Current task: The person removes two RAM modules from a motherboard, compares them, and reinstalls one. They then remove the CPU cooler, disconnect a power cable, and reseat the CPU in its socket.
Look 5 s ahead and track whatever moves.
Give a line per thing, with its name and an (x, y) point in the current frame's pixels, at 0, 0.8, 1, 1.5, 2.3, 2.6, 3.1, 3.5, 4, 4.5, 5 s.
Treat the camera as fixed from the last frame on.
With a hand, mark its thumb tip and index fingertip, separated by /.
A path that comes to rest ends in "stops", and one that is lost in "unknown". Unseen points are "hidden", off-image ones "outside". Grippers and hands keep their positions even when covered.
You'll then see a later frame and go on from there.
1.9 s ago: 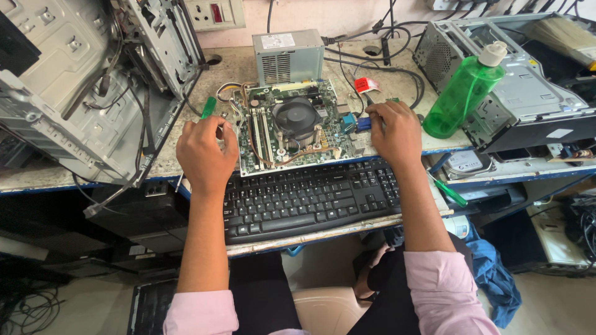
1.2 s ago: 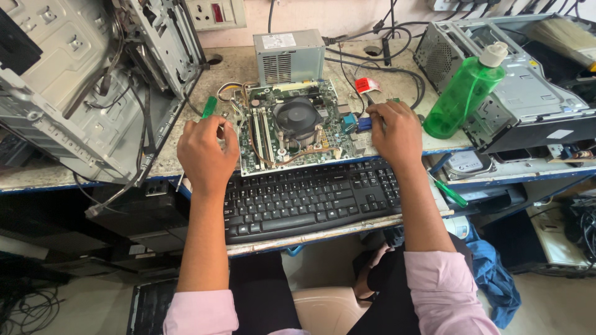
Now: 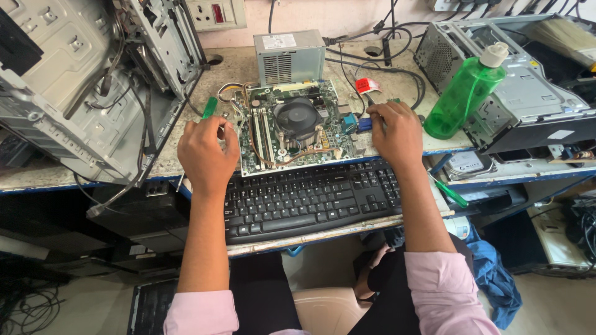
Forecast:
CPU cooler with black fan: (297, 118) (297, 118) (297, 118) (297, 118) (297, 118) (297, 118) (297, 117) (295, 117) (294, 114) (292, 106) (269, 107)
left hand: (228, 125)/(225, 126) (228, 125)/(226, 126) (228, 126)/(226, 126) (228, 125)/(226, 127) (246, 128)/(236, 118) (284, 145)/(255, 98) (310, 141)/(283, 100) (308, 139)/(285, 103) (307, 135)/(282, 101) (304, 126)/(283, 89) (284, 127)/(259, 91)
right hand: (376, 115)/(371, 111) (375, 116)/(371, 112) (375, 115)/(371, 112) (375, 115)/(371, 112) (376, 115)/(372, 111) (376, 115)/(371, 112) (377, 115)/(372, 111) (376, 114)/(371, 111) (374, 115)/(369, 111) (374, 114)/(370, 111) (298, 181)/(303, 136)

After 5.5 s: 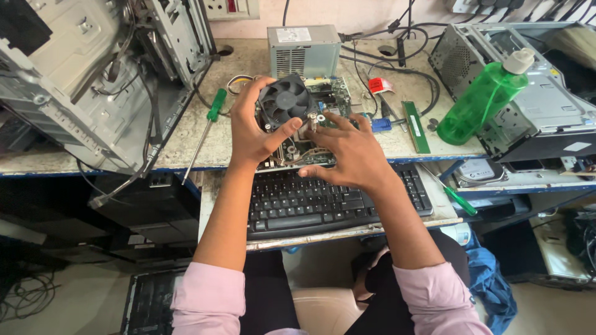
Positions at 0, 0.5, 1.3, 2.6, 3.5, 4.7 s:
right hand: (301, 177)/(309, 134) (299, 178)/(311, 138) (300, 178)/(312, 135) (428, 110)/(447, 145) (406, 118)/(415, 104) (424, 126)/(426, 135)

